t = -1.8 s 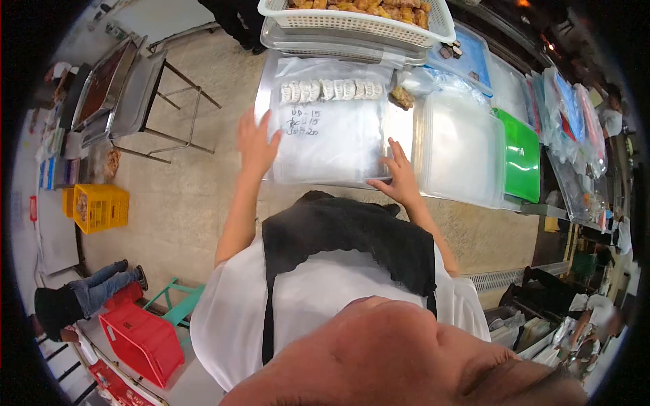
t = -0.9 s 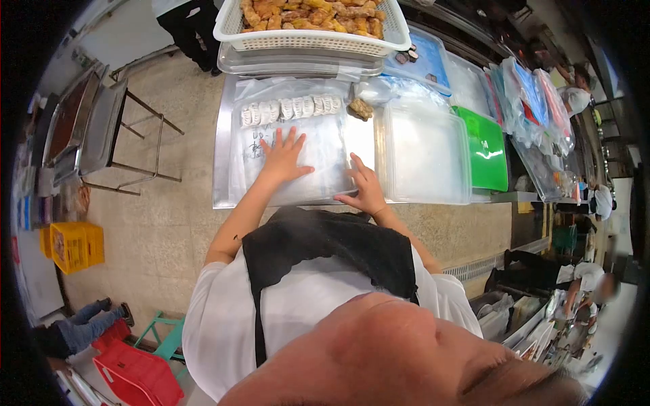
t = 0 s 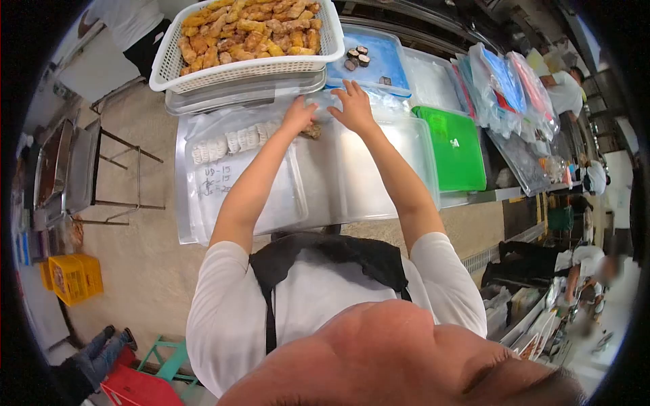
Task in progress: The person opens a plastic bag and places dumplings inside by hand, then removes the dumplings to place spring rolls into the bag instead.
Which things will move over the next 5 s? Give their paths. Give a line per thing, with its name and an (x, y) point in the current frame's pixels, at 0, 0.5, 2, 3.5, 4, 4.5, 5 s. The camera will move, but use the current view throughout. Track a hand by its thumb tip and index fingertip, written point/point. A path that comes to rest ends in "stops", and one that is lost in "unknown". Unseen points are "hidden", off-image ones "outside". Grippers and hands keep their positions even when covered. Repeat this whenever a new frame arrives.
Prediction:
clear plastic tray: (266, 193) (266, 193) (266, 193) (204, 176) (205, 158) (197, 159) (204, 163)
clear plastic bag with blue stripe: (337, 104) (321, 85) (227, 173) (206, 165) (207, 142) (199, 142) (206, 146)
left hand: (315, 103)/(313, 105) (299, 65)/(297, 65) (187, 153)/(193, 137) (210, 217)/(222, 190) (193, 176)/(211, 158) (189, 175)/(210, 157) (194, 180)/(214, 161)
right hand: (329, 109)/(333, 92) (338, 105)/(339, 97) (272, 120)/(282, 121) (259, 182)/(260, 175) (244, 211)/(240, 191) (230, 212)/(223, 189) (263, 231)/(252, 208)

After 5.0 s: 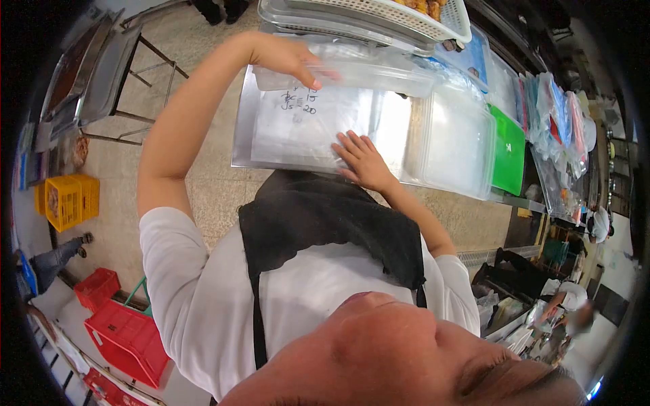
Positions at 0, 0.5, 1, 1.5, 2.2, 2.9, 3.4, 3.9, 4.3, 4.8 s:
clear plastic tray: (343, 77) (338, 99) (329, 121) stops
clear plastic bag with blue stripe: (345, 61) (337, 86) (330, 94) stops
reddish-brown spring roll: hidden hidden hidden hidden hidden hidden hidden hidden (284, 62) (276, 73)
left hand: (319, 91)/(336, 80) (316, 145)/(331, 121) (312, 162)/(322, 140) (278, 105)/(283, 79) (280, 78)/(275, 66) (280, 73)/(275, 56) (276, 80)/(277, 57) (301, 110)/(298, 80) (329, 154)/(326, 125) (326, 154)/(321, 126)
right hand: (340, 171)/(336, 144) (358, 184)/(355, 159) (373, 115)/(371, 107) (371, 109)/(369, 90) (378, 73)/(383, 57) (376, 75)/(383, 57) (408, 2)/outside outside (278, 67)/(285, 47) (273, 79)/(275, 70)

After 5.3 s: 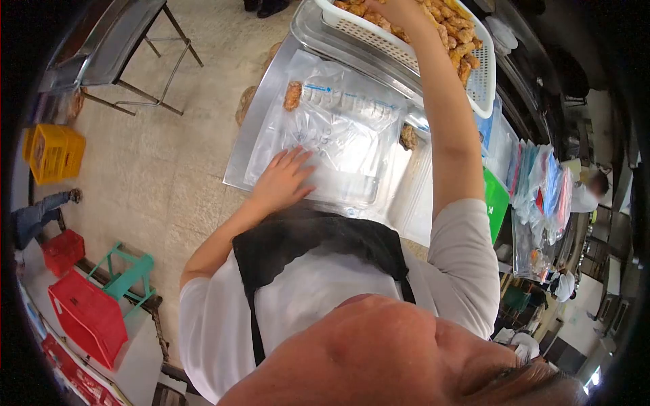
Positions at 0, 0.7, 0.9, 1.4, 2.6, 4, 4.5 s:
orange spring roll: hidden hidden (393, 15) (294, 117) (300, 116) stops
left hand: (310, 189)/(312, 167) (308, 186)/(308, 172) (302, 178)/(302, 161) (301, 187)/(303, 163) (293, 137)/(298, 115) (291, 136)/(293, 109) (286, 155)/(281, 135)
right hand: (372, 3)/outside (359, 9)/outside (375, 5)/outside (303, 141)/(297, 113) (312, 121)/(313, 94) (436, 25)/(454, 10) (295, 155)/(294, 131)

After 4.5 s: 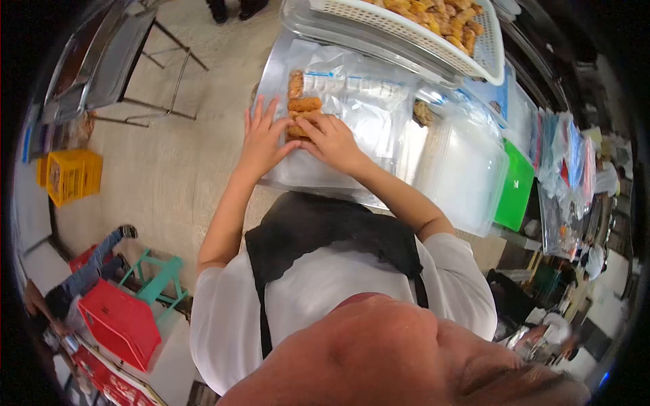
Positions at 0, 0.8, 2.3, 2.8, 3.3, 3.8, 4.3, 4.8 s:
yellow spring roll: (298, 130) (308, 130) (301, 130) (301, 130) (300, 129) (307, 130) (313, 131) hidden
light orange spring roll: hidden hidden hidden hidden hidden hidden (396, 7) (353, 85)
left hand: (296, 145)/(287, 126) (301, 152)/(302, 130) (284, 158)/(282, 150) (287, 158)/(289, 145) (287, 153)/(286, 143) (310, 113)/(310, 93) (308, 116)/(308, 97) (315, 123)/(321, 105)
right hand: (304, 144)/(299, 120) outside (307, 182)/(302, 163) (315, 176)/(307, 165) (317, 143)/(315, 124) (318, 121)/(311, 111) (395, 11)/(393, 2) (344, 88)/(348, 69)

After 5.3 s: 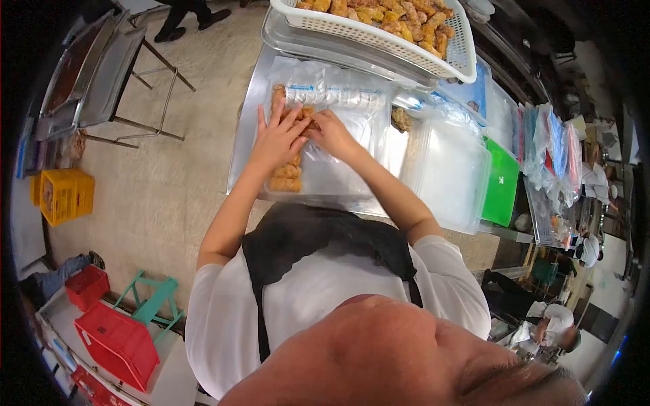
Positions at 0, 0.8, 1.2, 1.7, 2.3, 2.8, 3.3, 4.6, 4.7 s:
pale brown spring roll: hidden hidden hidden (420, 48) (311, 150) stops
slim yellow spring roll: hidden hidden hidden (419, 79) (332, 163) (321, 159) (309, 177) stops
left hand: (303, 137)/(308, 119) (310, 147)/(309, 132) (310, 148)/(312, 131) (309, 147)/(312, 130) (307, 149)/(310, 135) (309, 158)/(311, 137) (307, 154)/(311, 136) (283, 169)/(281, 164) (284, 170)/(281, 164)
right hand: (308, 131)/(307, 118) (393, 32)/(401, 25) (398, 27)/(406, 20) (419, 62)/(425, 44) (318, 162)/(323, 143) (320, 164)/(325, 145) (317, 171)/(318, 166) (361, 69)/(360, 59) (394, 21)/(398, 12)

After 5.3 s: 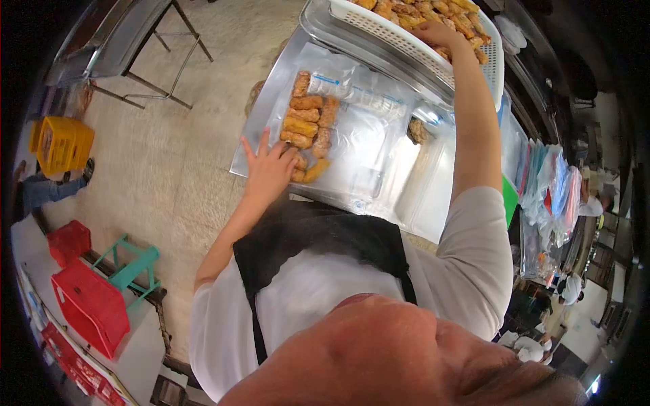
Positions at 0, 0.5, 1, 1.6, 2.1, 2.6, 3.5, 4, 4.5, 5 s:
small brown spring roll: hidden (437, 41) (295, 157) (304, 153) hidden hidden hidden hidden hidden (306, 152)
left hand: (293, 162)/(294, 149) (285, 162)/(288, 151) (288, 161)/(288, 154) (287, 155)/(291, 146) (326, 172)/(330, 161) (324, 169)/(326, 160) (327, 169)/(328, 164) (326, 169)/(328, 164) (325, 164)/(331, 156) (301, 137)/(308, 127)
right hand: (409, 33)/(415, 35) (437, 52)/(436, 40) (299, 159)/(299, 146) (319, 154)/(314, 146) (450, 74)/(457, 65) (451, 48)/(455, 44) (343, 129)/(352, 110) (345, 112)/(344, 107) (443, 62)/(453, 65) (435, 121)/(438, 114)

